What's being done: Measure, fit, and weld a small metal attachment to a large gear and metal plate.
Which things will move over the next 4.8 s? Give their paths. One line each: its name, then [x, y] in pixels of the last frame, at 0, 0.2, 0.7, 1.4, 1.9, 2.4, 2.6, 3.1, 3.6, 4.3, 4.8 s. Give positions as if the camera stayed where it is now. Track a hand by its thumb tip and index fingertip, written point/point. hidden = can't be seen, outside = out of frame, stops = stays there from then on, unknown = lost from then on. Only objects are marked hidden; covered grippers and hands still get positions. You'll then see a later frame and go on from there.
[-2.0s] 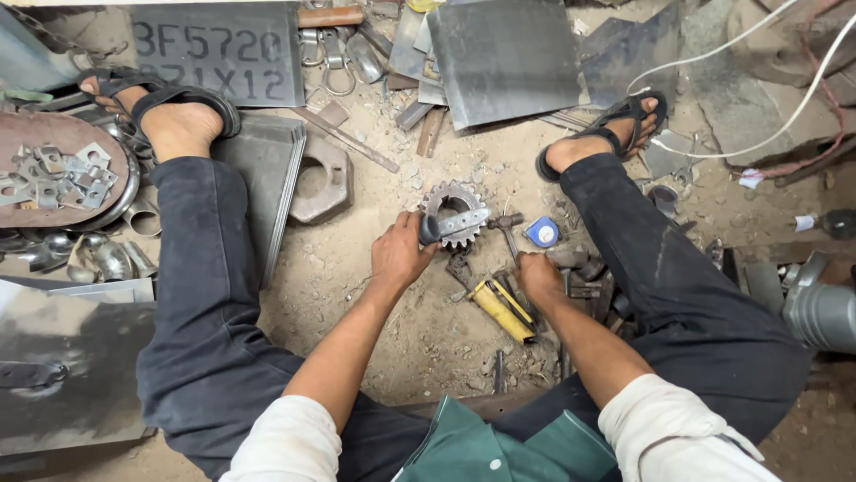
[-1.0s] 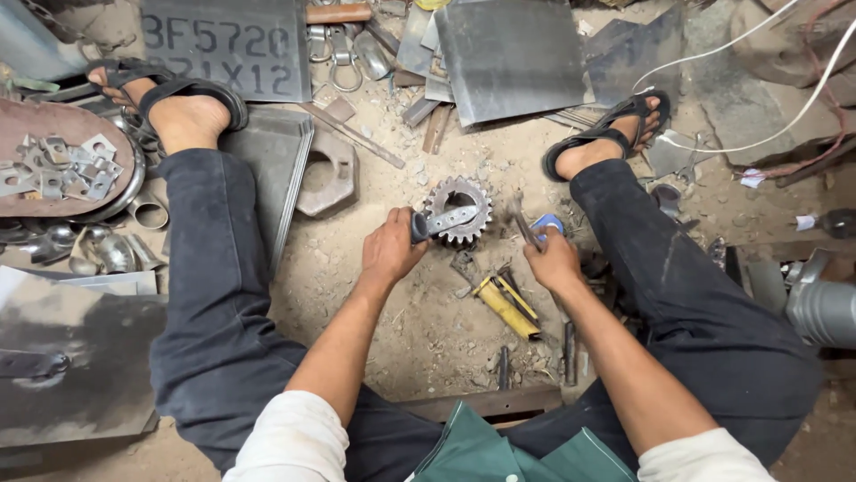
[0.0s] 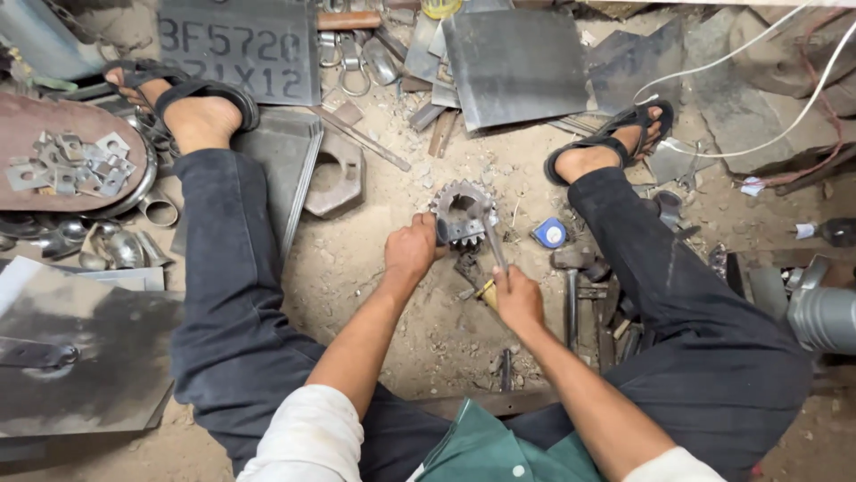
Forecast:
small hammer: [490, 234] [532, 218] [553, 198] [493, 241] [499, 240] [505, 244] [506, 243] [534, 205] [483, 222] [505, 247] [490, 252]
left hand: [444, 247]/[426, 220] [447, 246]/[427, 221] [444, 249]/[426, 222] [445, 248]/[426, 224] [448, 250]/[428, 223] [457, 255]/[433, 228] stops
right hand: [499, 269]/[508, 278] [520, 251]/[521, 258] [515, 246]/[519, 255] [503, 276]/[508, 281] [508, 271]/[516, 277] [515, 275]/[524, 276] [512, 277]/[522, 283] [539, 247]/[528, 276] [501, 262]/[508, 294] [522, 278]/[520, 292] [513, 276]/[512, 292]

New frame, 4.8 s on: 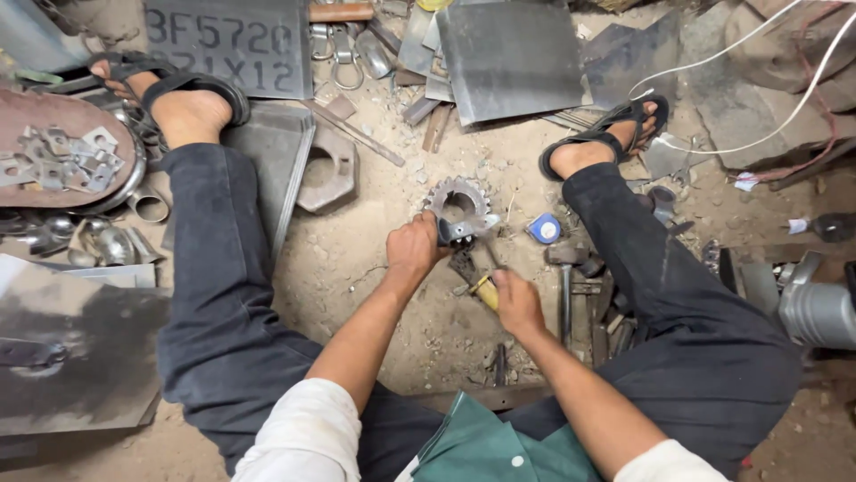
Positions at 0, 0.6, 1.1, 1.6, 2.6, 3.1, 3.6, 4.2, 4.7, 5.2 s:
metal bracket with ring socket and holed tang: [460, 229] [457, 227] [458, 227] [458, 230] [454, 226] [451, 227] [449, 228] [440, 233] [445, 227] [450, 226]
small hammer: [483, 245] [486, 234] [486, 233] [539, 218] [522, 197] [516, 202] [498, 231] [507, 223] [506, 231] [503, 231]
left hand: [449, 249]/[427, 221] [449, 247]/[425, 221] [451, 249]/[425, 222] [439, 249]/[417, 222] [439, 249]/[414, 220] [434, 249]/[413, 223] [431, 253]/[411, 224] [432, 231]/[415, 205] [409, 224]/[411, 240] [438, 232]/[411, 237]
right hand: [506, 268]/[505, 285] [498, 261]/[499, 279] [497, 259]/[497, 276] [535, 249]/[529, 268] [530, 238]/[525, 265] [525, 247]/[520, 269] [508, 257]/[509, 274] [511, 252]/[516, 272] [508, 257]/[514, 273] [506, 260]/[509, 277]

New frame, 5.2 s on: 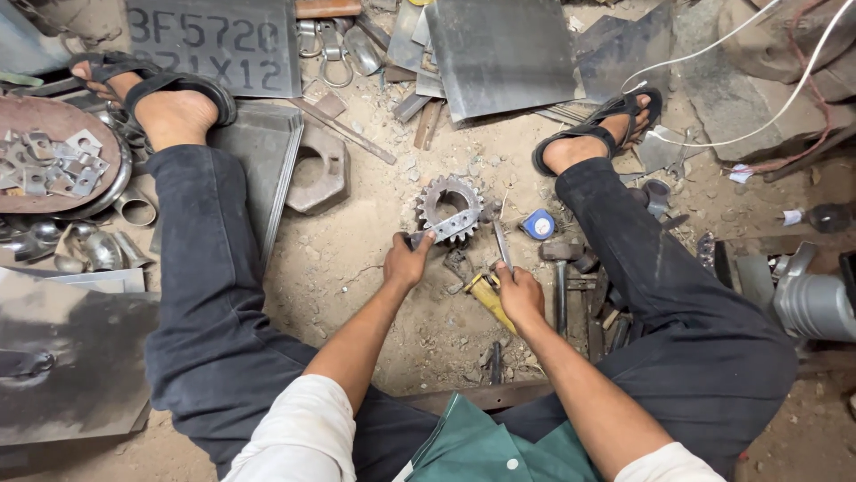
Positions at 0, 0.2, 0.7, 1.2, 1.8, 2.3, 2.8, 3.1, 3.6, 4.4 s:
small hammer: [498, 234] [510, 213] [490, 241] [520, 205] [503, 217] [590, 216] [509, 228] [517, 199] [526, 200] [485, 242]
left hand: [432, 235]/[405, 240] [437, 235]/[417, 249] [442, 242]/[412, 247] [443, 259]/[425, 243] stops
right hand: [501, 264]/[504, 281] [514, 256]/[510, 279] [498, 268]/[504, 283] [524, 254]/[513, 276] [513, 250]/[514, 266] [566, 247]/[546, 256] [517, 256]/[518, 267] [522, 246]/[519, 262] [528, 251]/[525, 267] [499, 268]/[499, 278]

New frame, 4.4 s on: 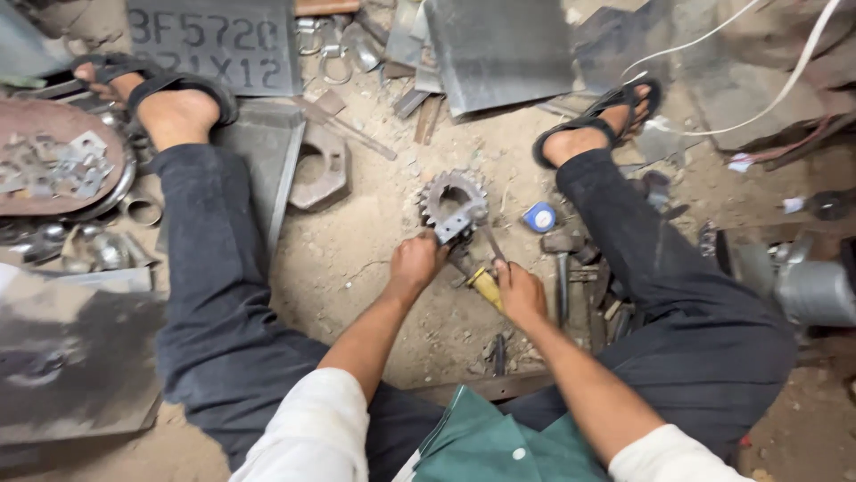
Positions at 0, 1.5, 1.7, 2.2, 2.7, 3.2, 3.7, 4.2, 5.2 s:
metal bracket with ring socket and holed tang: [453, 225] [451, 233] [453, 232] [458, 224] [479, 236] [490, 266] [545, 256] [546, 236] [557, 231]
small hammer: [488, 237] [484, 233] [503, 231] [532, 218] [519, 259] [574, 239] stops
square metal plate with bent edge: [502, 52] [502, 52] [502, 52] [502, 52] [502, 52] [502, 52] [502, 52] [524, 48] [520, 74]
left hand: [447, 251]/[433, 242] [441, 250]/[428, 240] [438, 253]/[428, 238] [438, 252]/[427, 244] [468, 241]/[479, 247] [488, 260]/[504, 282] [482, 179]/[490, 184] [490, 86]/[469, 87] [500, 108]/[495, 100]
right hand: [503, 262]/[503, 273] [504, 261]/[511, 278] [515, 256]/[516, 276] [534, 248]/[536, 260] [527, 274]/[540, 269] [518, 251]/[495, 239] [558, 235]/[544, 234] [562, 220]/[545, 220] [573, 216]/[555, 215]

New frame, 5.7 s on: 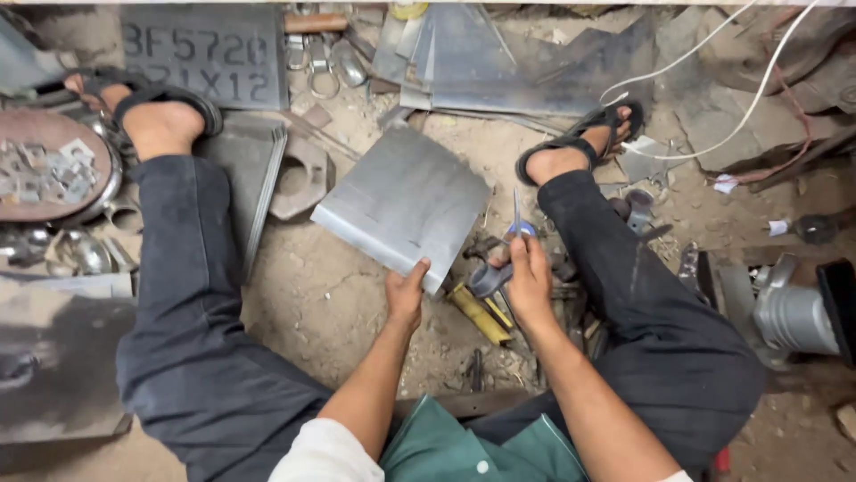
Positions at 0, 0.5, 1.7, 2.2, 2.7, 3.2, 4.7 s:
metal bracket with ring socket and holed tang: [502, 261] [491, 283] [413, 271] [411, 280] [418, 259] stops
square metal plate with bent edge: [404, 205] [429, 209] [428, 213] [425, 215] [421, 210] [423, 208] [418, 216]
left hand: [427, 260]/[423, 254] [451, 287]/[450, 307] [387, 266]/[365, 275] [396, 284]/[356, 287] [411, 279]/[405, 285] [422, 280]/[419, 281] [412, 284]/[411, 281]
right hand: [520, 239]/[506, 236] [507, 250]/[496, 251] [410, 283]/[431, 261] [418, 269]/[422, 268] [422, 243]/[425, 256] [421, 242]/[438, 236] [454, 278]/[486, 242]

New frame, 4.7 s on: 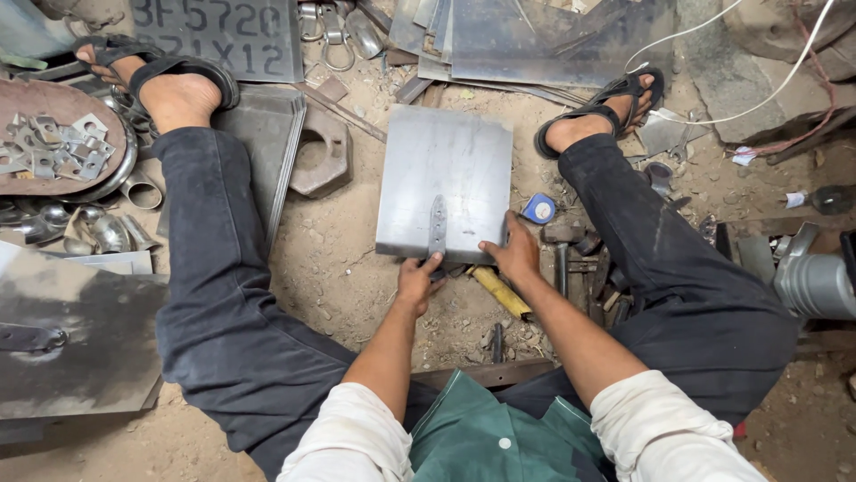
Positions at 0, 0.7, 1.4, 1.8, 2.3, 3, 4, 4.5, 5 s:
blue tape measure: [539, 209] [539, 209] [533, 205] [530, 203] [528, 203] [440, 296] [542, 229] [526, 226] [523, 226]
left hand: [438, 254]/[436, 252] [441, 256]/[439, 259] [437, 254]/[435, 260] [437, 253]/[437, 253] [438, 254]/[431, 261] [438, 258]/[442, 269] [436, 260]/[434, 264] stops
right hand: [481, 246]/[513, 210] [478, 246]/[508, 209] [525, 216]/[530, 192] [532, 218]/[524, 195] [531, 177]/[517, 190] [431, 310]/[447, 286] [532, 229]/[536, 222] [518, 226]/[521, 221] [516, 225]/[520, 217]

